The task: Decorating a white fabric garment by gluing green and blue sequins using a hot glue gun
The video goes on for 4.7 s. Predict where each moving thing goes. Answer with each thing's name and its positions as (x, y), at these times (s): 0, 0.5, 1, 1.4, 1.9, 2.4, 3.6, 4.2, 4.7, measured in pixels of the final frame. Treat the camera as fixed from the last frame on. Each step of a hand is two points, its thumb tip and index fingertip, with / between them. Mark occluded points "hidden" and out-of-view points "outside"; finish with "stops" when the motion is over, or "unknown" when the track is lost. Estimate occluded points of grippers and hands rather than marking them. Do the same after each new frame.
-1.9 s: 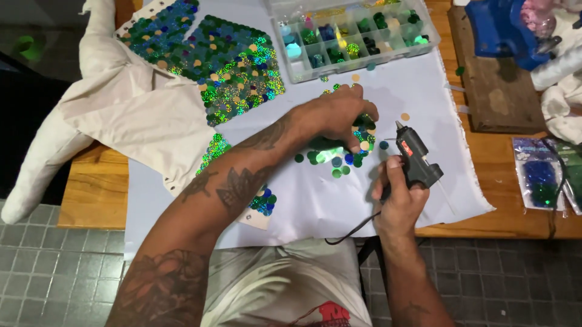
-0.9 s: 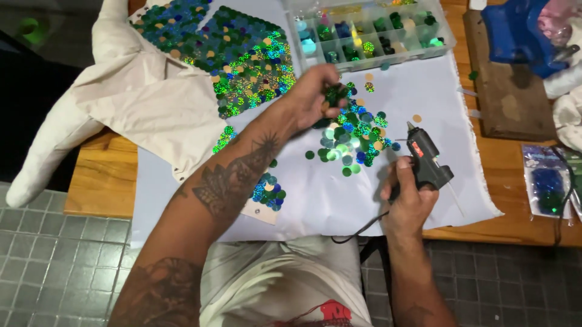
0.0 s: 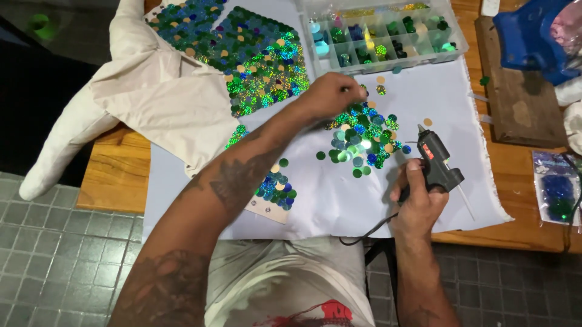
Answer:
black hot glue gun: (436, 160) (439, 158) (440, 157) (439, 157) (436, 156) (441, 157) (456, 148) (456, 135) (456, 135)
handful of round sequins: hidden hidden hidden hidden hidden hidden (291, 146) (301, 156) (316, 166)
left hand: (366, 92)/(365, 95) (365, 110)/(371, 106) (375, 111)/(385, 102) (371, 116)/(381, 113) (377, 109)/(381, 107) (374, 119)/(374, 111) (296, 128)/(293, 132) (303, 143)/(312, 139) (306, 138)/(341, 125)
right hand: (413, 163)/(409, 167) (411, 163)/(409, 166) (412, 163)/(408, 165) (411, 164)/(407, 167) (408, 163)/(405, 166) (411, 162)/(408, 166) (447, 170)/(471, 150) (391, 155)/(388, 127) (400, 143)/(397, 127)

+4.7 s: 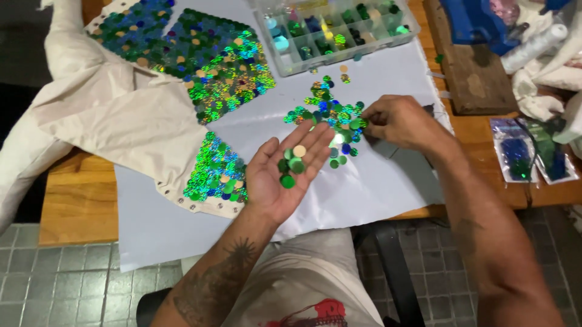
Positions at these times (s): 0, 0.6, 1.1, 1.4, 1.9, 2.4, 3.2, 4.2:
handful of round sequins: (292, 166) (306, 163) (274, 165) (277, 163) (290, 165) (299, 168) (279, 164) (304, 168)
left hand: (278, 140)/(311, 121) (268, 130)/(324, 119) (235, 134)/(288, 122) (240, 134)/(292, 124) (255, 133)/(307, 125) (259, 135)/(316, 127) (237, 134)/(292, 122) (264, 138)/(316, 124)
right hand: (370, 131)/(366, 116) (333, 139)/(320, 116) (340, 167)/(333, 109) (357, 148)/(359, 136) (350, 154)/(351, 140) (347, 151)/(343, 140) (335, 165)/(332, 144) (296, 176)/(290, 155)

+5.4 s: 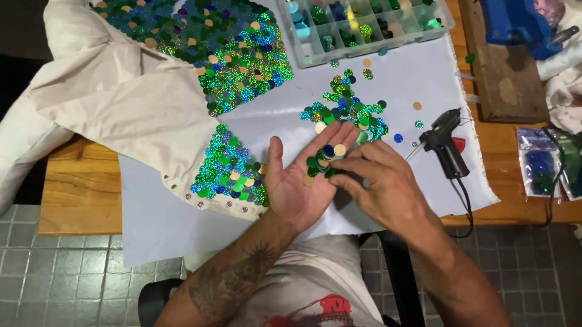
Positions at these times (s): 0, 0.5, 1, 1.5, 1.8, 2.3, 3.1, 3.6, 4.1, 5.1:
black hot glue gun: (442, 135) (442, 135) (442, 135) (442, 135) (447, 134) (363, 142) (183, 159) (231, 178) (229, 176) (177, 171)
handful of round sequins: (324, 162) (323, 160) (313, 165) (310, 167) (297, 180) (221, 257) (114, 198) (124, 183) (117, 185) (143, 195)
white sequined fabric garment: (144, 108) (144, 108) (144, 108) (144, 108) (144, 108) (144, 108) (144, 108) (155, 122) (151, 125) (154, 127)
left hand: (272, 139)/(338, 122) (275, 138)/(338, 124) (277, 143)/(328, 131) (325, 176)/(334, 144) (315, 185)/(326, 167) (237, 252)/(254, 253) (145, 192)/(150, 194) (147, 178)/(154, 186) (139, 183)/(148, 190) (152, 183)/(161, 193)
right hand: (332, 180)/(333, 163) (328, 178)/(331, 170) (375, 122)/(374, 117) (427, 130)/(432, 107) (436, 164)/(455, 141) (432, 129)/(441, 116) (204, 186)/(226, 184) (236, 211)/(257, 174) (237, 196)/(252, 175) (196, 175)/(224, 194)

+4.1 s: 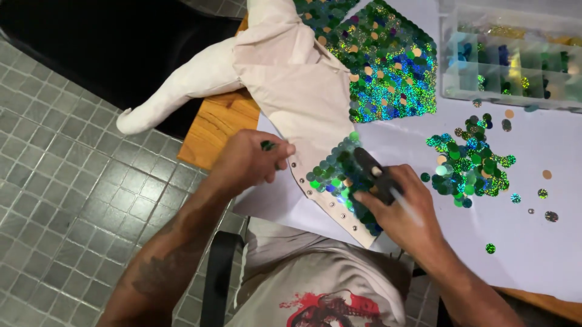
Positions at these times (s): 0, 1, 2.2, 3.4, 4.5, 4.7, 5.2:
black hot glue gun: (377, 177) (343, 157) (335, 158) (390, 162) (387, 163) (389, 161) (391, 160)
handful of round sequins: (268, 145) (280, 161) hidden hidden hidden hidden hidden
dark blue round sequin: hidden (288, 146) (291, 149) (310, 174) stops
left hand: (286, 151)/(289, 159) (292, 154)/(293, 165) (287, 149)/(293, 145) (305, 167)/(303, 167) (293, 159)/(286, 160) (291, 161)/(300, 160) (293, 186)/(301, 182)
right hand: (357, 193)/(378, 180) (338, 163)/(350, 188) (332, 167)/(351, 192) (388, 161)/(365, 167) (372, 174)/(352, 161) (380, 174)/(359, 171) (383, 173)/(362, 162)

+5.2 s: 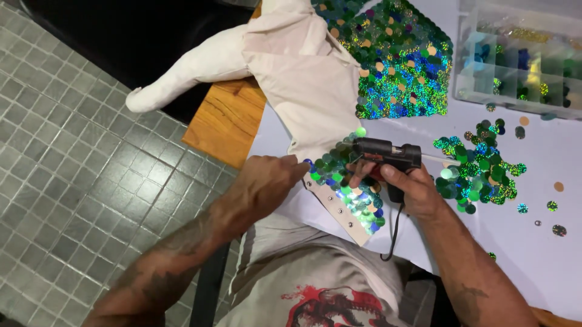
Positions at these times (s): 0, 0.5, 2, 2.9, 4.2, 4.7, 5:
black hot glue gun: (388, 155) (396, 154) (362, 142) (441, 123) (353, 150) (351, 152) (367, 154)
handful of round sequins: hidden (275, 150) (279, 162) (279, 153) (292, 150) (298, 151) (307, 147)
left hand: (292, 178)/(301, 174) (270, 129)/(302, 143) (278, 145)/(284, 130) (279, 171)/(295, 147) (303, 157)/(307, 167) (311, 161)/(306, 160) (317, 158)/(311, 152)
right hand: (383, 171)/(363, 157) (389, 170)/(367, 170) (330, 174)/(333, 150) (405, 142)/(414, 132) (348, 159)/(358, 180) (343, 160)/(360, 191) (363, 153)/(369, 187)

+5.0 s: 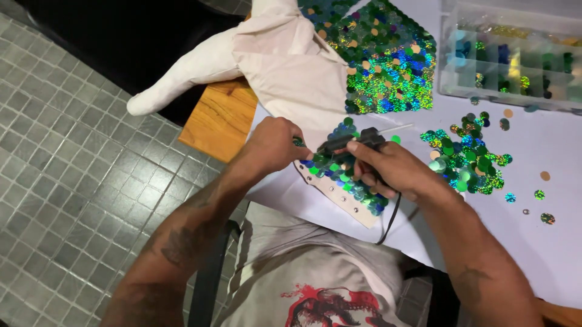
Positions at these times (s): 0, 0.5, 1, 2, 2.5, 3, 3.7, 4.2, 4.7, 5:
black hot glue gun: (353, 144) (373, 138) (368, 142) (349, 137) (344, 147) (376, 136) (368, 140) (353, 133) (359, 132) (380, 135)
handful of round sequins: (297, 142) (288, 137) (273, 142) (293, 133) (294, 135) (304, 136) (284, 133) (294, 129) (300, 127) (305, 128)
left hand: (307, 152)/(302, 147) (305, 155)/(301, 147) (279, 120)/(284, 147) (305, 143)/(300, 143) (304, 145)/(300, 144) (314, 148)/(308, 143) (305, 138)/(300, 137) (310, 139)/(305, 139) (318, 149)/(313, 141) (321, 150)/(319, 144)
right hand: (349, 143)/(357, 176) (378, 136)/(366, 166) (370, 141)/(364, 168) (339, 141)/(352, 169) (331, 154)/(362, 183) (370, 136)/(365, 161) (361, 144)/(362, 167) (340, 136)/(353, 166) (349, 132)/(359, 165) (377, 131)/(376, 165)

